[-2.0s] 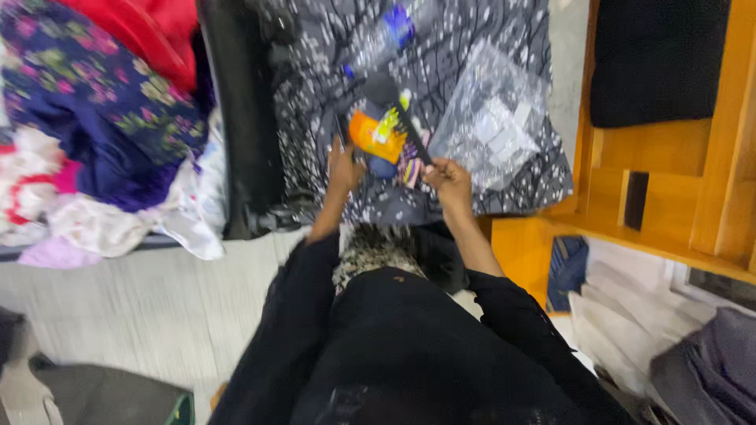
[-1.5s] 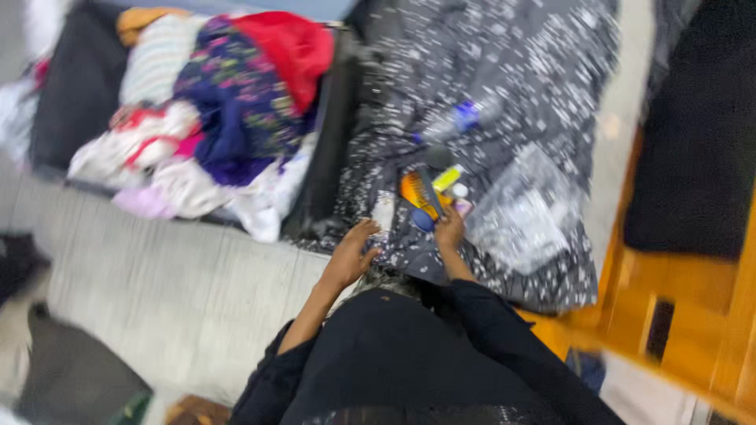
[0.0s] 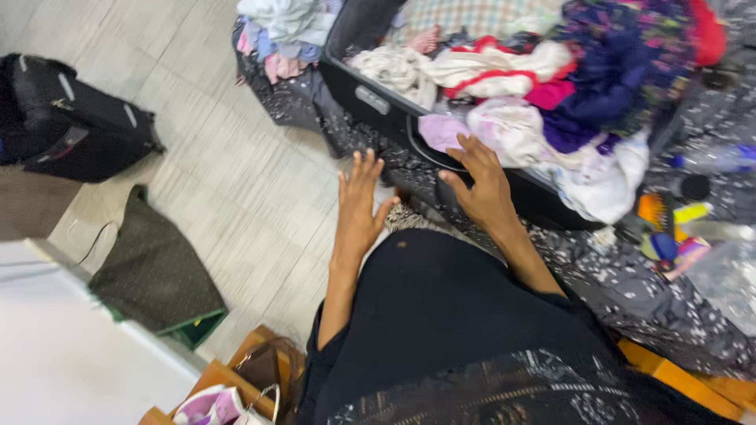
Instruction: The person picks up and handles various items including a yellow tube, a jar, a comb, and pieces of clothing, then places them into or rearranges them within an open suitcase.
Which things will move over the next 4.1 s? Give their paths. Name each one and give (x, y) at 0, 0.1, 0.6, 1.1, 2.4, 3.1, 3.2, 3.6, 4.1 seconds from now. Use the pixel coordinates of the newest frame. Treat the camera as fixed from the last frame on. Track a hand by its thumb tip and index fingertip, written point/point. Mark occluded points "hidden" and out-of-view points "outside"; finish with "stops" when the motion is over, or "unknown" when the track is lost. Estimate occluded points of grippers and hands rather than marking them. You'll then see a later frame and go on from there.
small clear plastic packet with white label: hidden hidden hidden (384, 56) (426, 35) (435, 42) (436, 51) (443, 98) (489, 202)
left hand: (400, 198)/(380, 158) (385, 178)/(366, 140) (353, 58)/(338, 19) (343, 2)/outside outside (404, 2)/outside (408, 13)/(416, 5) (418, 75)/(421, 63) (493, 182)/(526, 159)
right hand: (442, 175)/(452, 149) (429, 150)/(436, 126) (388, 21)/(394, 9) (372, 38)/(382, 21) outside (442, 22)/(446, 19) (444, 33)/(448, 30) (464, 79)/(474, 75) (519, 214)/(527, 203)

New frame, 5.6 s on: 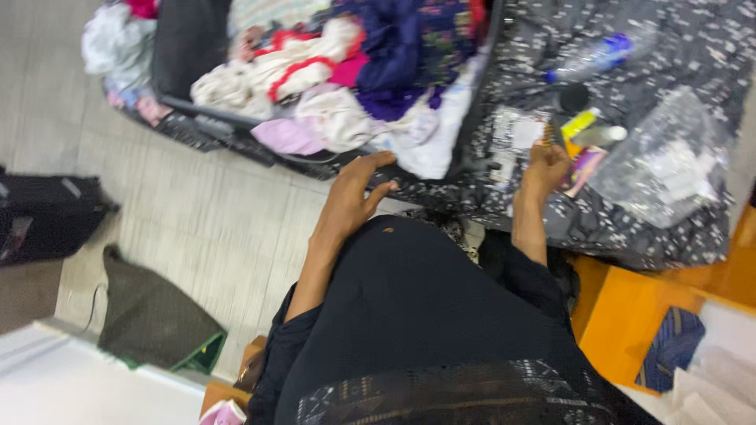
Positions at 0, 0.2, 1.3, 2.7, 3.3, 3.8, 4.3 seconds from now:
small orange bottle with white cap: hidden hidden hidden hidden (182, 89) (170, 73) (156, 54)
plain white garment: (230, 89) (230, 89) (230, 89) (214, 54) (193, 92) stops
red striped garment with polka-dot trim: (246, 45) (246, 45) (246, 45) (236, 55) (264, 63) (211, 41) (211, 41)
left hand: (395, 185)/(390, 158) (321, 193)/(314, 164) (83, 81)/(76, 61) (215, 109)/(226, 105) (216, 126)/(228, 100) (150, 53)/(157, 52) (84, 9)/outside
right hand: (537, 140)/(543, 143) (438, 126)/(448, 123) (172, 31)/(179, 18) (170, 78)/(174, 62) (187, 66)/(194, 61) (208, 109)/(214, 111) (165, 56)/(184, 60)

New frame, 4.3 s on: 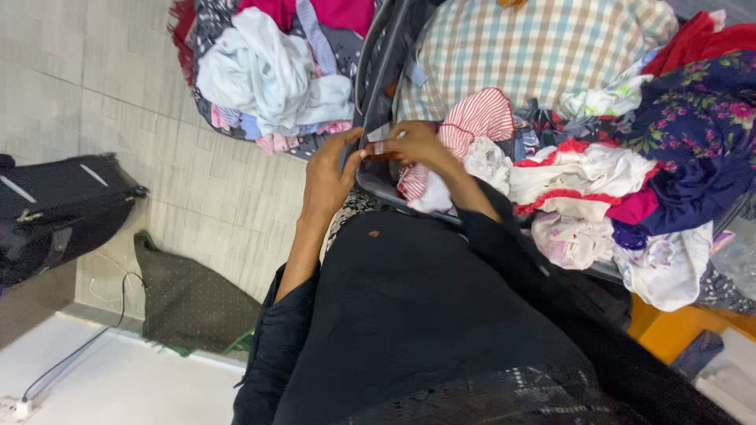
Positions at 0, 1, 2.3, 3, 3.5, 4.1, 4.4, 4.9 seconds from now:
small orange bottle with white cap: (376, 150) (567, 261) outside outside stops
small white sachet: hidden hidden hidden hidden hidden (341, 169) (362, 155) (384, 140)
plain white garment: (487, 165) (487, 165) (487, 165) (487, 165) (487, 165) (453, 197) (459, 181) (453, 196)
left hand: (361, 148)/(357, 131) (508, 206)/(507, 229) outside outside (514, 278)/(496, 277) (444, 209)/(414, 158) (424, 222)/(416, 174) (411, 215)/(409, 189)
right hand: (381, 148)/(389, 143) (568, 225)/(566, 225) (708, 256)/(715, 260) outside outside (452, 170)/(457, 161) (372, 144)/(373, 140) (388, 147)/(395, 134)

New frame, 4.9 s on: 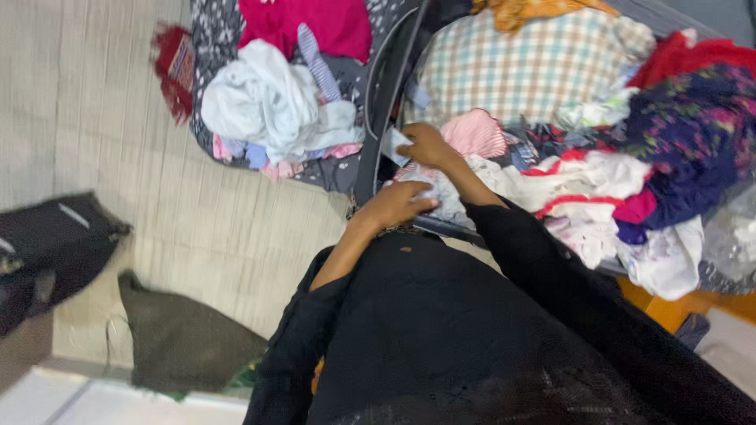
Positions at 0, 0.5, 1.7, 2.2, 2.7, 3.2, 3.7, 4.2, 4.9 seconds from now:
small white sachet: (396, 145) (546, 214) outside outside (752, 195) (752, 195) (752, 195) hidden hidden
plain white garment: (472, 187) (483, 204) (483, 204) (483, 204) (483, 204) (483, 204) (469, 170) (539, 123) (589, 69)
left hand: (436, 208)/(429, 185) (544, 186)/(523, 190) outside outside (685, 342)/(679, 321) (485, 316)/(479, 302) (411, 249)/(404, 233) (400, 202)/(390, 172) outside
right hand: (399, 152)/(404, 139) (540, 220)/(540, 222) outside outside outside (646, 262)/(645, 251) (465, 188)/(468, 163) (589, 78)/(621, 50) (636, 120)/(675, 133)

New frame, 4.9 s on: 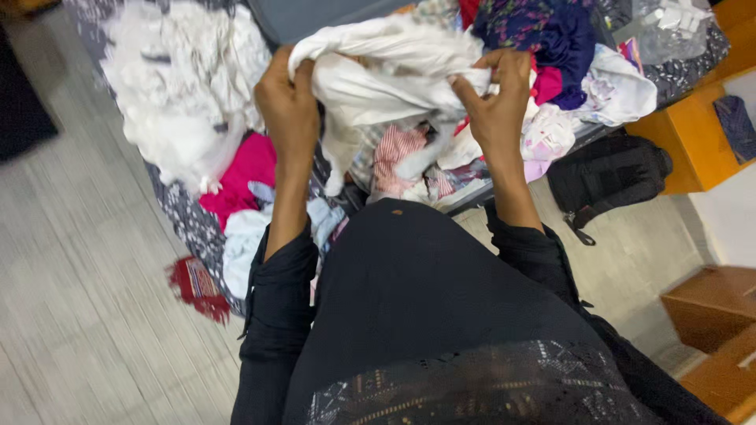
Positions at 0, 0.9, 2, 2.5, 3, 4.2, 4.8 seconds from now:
plain white garment: (384, 77) (359, 105) (336, 83) (109, 41) (211, 78) stops
red striped garment with polka-dot trim: (399, 153) (399, 153) (399, 153) (399, 153) (399, 153) (420, 94) (359, 101)
left hand: (311, 59)/(309, 52) (294, 12)/(277, 28) (343, 90)/(305, 47) (195, 56)/(126, 6) (332, 131)/(299, 109) (398, 134)/(332, 82) (285, 73)/(302, 91)
right hand: (454, 80)/(480, 71) (409, 86)/(402, 86) (375, 17)/(352, 5) (482, 91)/(465, 89) (509, 137)/(510, 131) (441, 28)/(447, 64) (439, 36)/(438, 26)

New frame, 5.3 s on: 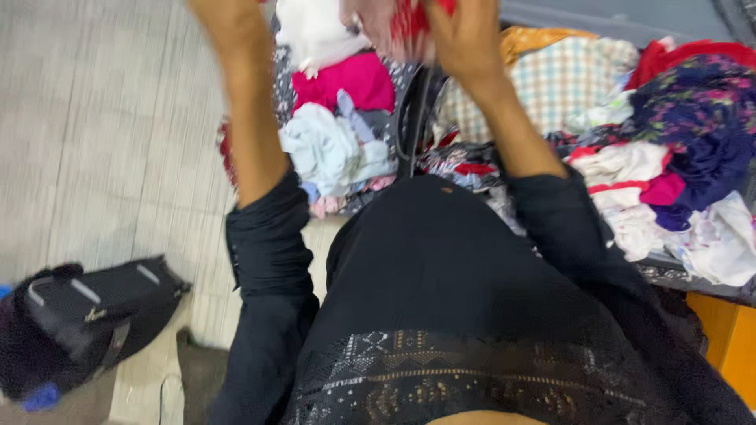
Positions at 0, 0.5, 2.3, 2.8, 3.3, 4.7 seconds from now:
red striped garment with polka-dot trim: (396, 26) (295, 83) (359, 171) stops
blue-grey and red patterned garment: (463, 165) (463, 165) (564, 95) (443, 84) (340, 74) (386, 126)

